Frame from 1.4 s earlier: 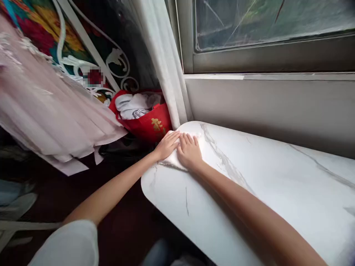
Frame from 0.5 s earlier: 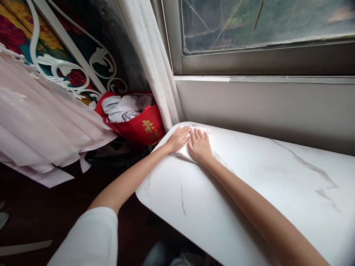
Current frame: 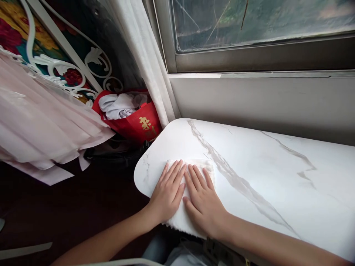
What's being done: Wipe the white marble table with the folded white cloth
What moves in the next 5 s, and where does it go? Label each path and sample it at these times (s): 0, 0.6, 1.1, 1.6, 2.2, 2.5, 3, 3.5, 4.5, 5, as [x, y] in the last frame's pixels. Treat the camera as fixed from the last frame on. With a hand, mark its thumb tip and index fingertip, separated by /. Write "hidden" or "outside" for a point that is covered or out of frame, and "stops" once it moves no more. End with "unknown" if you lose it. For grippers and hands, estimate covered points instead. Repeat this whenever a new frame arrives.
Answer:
folded white cloth: [186, 197] [203, 138] [212, 132] [224, 185] [239, 186] [247, 141] [253, 142] [277, 224] [287, 150] [306, 172]
left hand: [182, 183]/[188, 165] [202, 131]/[205, 125] [211, 126]/[213, 120] [223, 172]/[227, 158] [240, 173]/[242, 158] [247, 134]/[247, 126] [253, 135]/[251, 127] [278, 211]/[279, 187] [289, 142]/[282, 133] [311, 162]/[301, 147]
right hand: [184, 196]/[182, 172] [205, 132]/[204, 125] [214, 128]/[213, 121] [225, 181]/[223, 162] [241, 178]/[236, 159] [251, 136]/[247, 127] [258, 138]/[253, 128] [280, 220]/[274, 190] [293, 142]/[286, 133] [310, 162]/[302, 149]

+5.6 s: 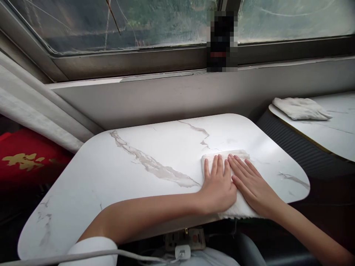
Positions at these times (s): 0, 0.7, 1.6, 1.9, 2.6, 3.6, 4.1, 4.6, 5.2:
folded white cloth: [232, 185] [221, 125] [265, 172] [286, 186] [247, 128] [253, 149] [250, 185] [224, 137] [215, 123]
left hand: [235, 182]/[229, 160] [221, 120]/[219, 113] [268, 167]/[258, 150] [292, 183]/[280, 162] [247, 123]/[242, 116] [254, 145]/[251, 134] [251, 181]/[247, 163] [223, 132]/[222, 124] [215, 120]/[213, 113]
right hand: [235, 179]/[228, 159] [223, 118]/[219, 113] [268, 165]/[257, 150] [289, 179]/[277, 163] [248, 123]/[243, 116] [257, 144]/[251, 132] [253, 179]/[248, 159] [226, 131]/[222, 123] [218, 118]/[214, 113]

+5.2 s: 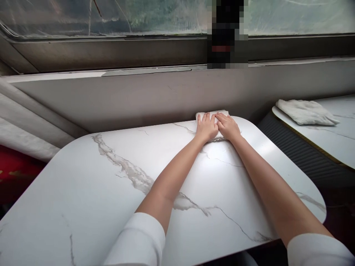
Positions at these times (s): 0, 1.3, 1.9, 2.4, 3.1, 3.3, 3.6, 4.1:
folded white cloth: [215, 126] [195, 162] [185, 130] [184, 136] [169, 239] [166, 219] [161, 150] [159, 133]
left hand: [216, 123]/[214, 115] [193, 155]/[191, 140] [184, 125]/[181, 117] [183, 132]/[181, 123] [171, 233]/[173, 198] [164, 203]/[165, 176] [157, 140]/[158, 131] [155, 127]/[156, 121]
right hand: [219, 122]/[214, 115] [197, 154]/[193, 142] [187, 124]/[183, 118] [185, 132]/[183, 124] [169, 248]/[163, 215] [169, 214]/[164, 184] [159, 144]/[160, 133] [159, 130]/[158, 121]

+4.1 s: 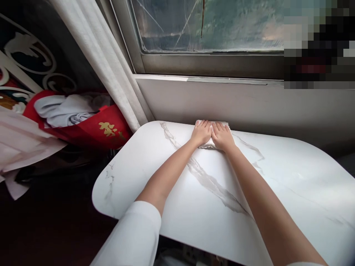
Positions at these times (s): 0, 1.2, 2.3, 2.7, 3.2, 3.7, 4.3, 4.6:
folded white cloth: [211, 134] [187, 160] [180, 158] [159, 201] [162, 166] [162, 131] [152, 134] [133, 162]
left hand: [211, 128]/[211, 123] [186, 151]/[187, 142] [178, 149]/[181, 140] [157, 192]/[162, 171] [161, 156]/[164, 146] [161, 125]/[163, 120] [152, 129]/[154, 123] [133, 155]/[138, 144]
right hand: [213, 132]/[213, 124] [188, 155]/[187, 142] [181, 154]/[181, 142] [160, 198]/[155, 174] [162, 161]/[162, 147] [161, 127]/[163, 120] [151, 132]/[154, 123] [129, 163]/[136, 145]

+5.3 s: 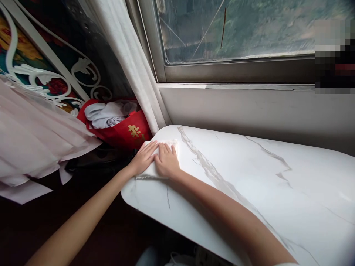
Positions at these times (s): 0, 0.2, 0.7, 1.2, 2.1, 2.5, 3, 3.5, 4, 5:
folded white cloth: [156, 160] [169, 141] [179, 135] [176, 169] [200, 142] [204, 137] [207, 180] [216, 216] [224, 145] [264, 250]
left hand: [155, 153]/[159, 144] [168, 137]/[172, 130] [177, 130]/[181, 125] [175, 162]/[180, 150] [200, 135]/[202, 129] [203, 132]/[205, 127] [206, 172]/[209, 158] [215, 205]/[220, 183] [225, 138]/[224, 132] [272, 254]/[272, 214]
right hand: [156, 154]/[160, 144] [169, 137]/[172, 130] [178, 130]/[181, 125] [177, 164]/[178, 153] [200, 135]/[203, 128] [204, 131]/[206, 126] [206, 173]/[209, 158] [215, 204]/[212, 180] [226, 137]/[225, 131] [260, 246]/[261, 214]

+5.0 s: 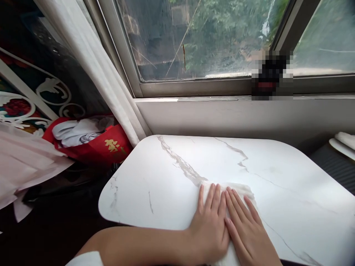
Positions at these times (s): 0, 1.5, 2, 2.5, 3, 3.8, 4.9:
folded white cloth: [227, 222] [242, 182] [271, 226] [259, 163] [256, 149] [333, 242] [286, 152]
left hand: [232, 223]/[231, 193] [243, 176]/[237, 161] [283, 232]/[273, 198] [261, 158]/[256, 147] [258, 142]/[255, 136] [347, 241]/[332, 209] [287, 145]/[281, 139]
right hand: [225, 221]/[222, 194] [241, 175]/[234, 161] [275, 226]/[266, 198] [257, 152]/[251, 147] [258, 139]/[254, 136] [337, 238]/[330, 208] [284, 142]/[278, 138]

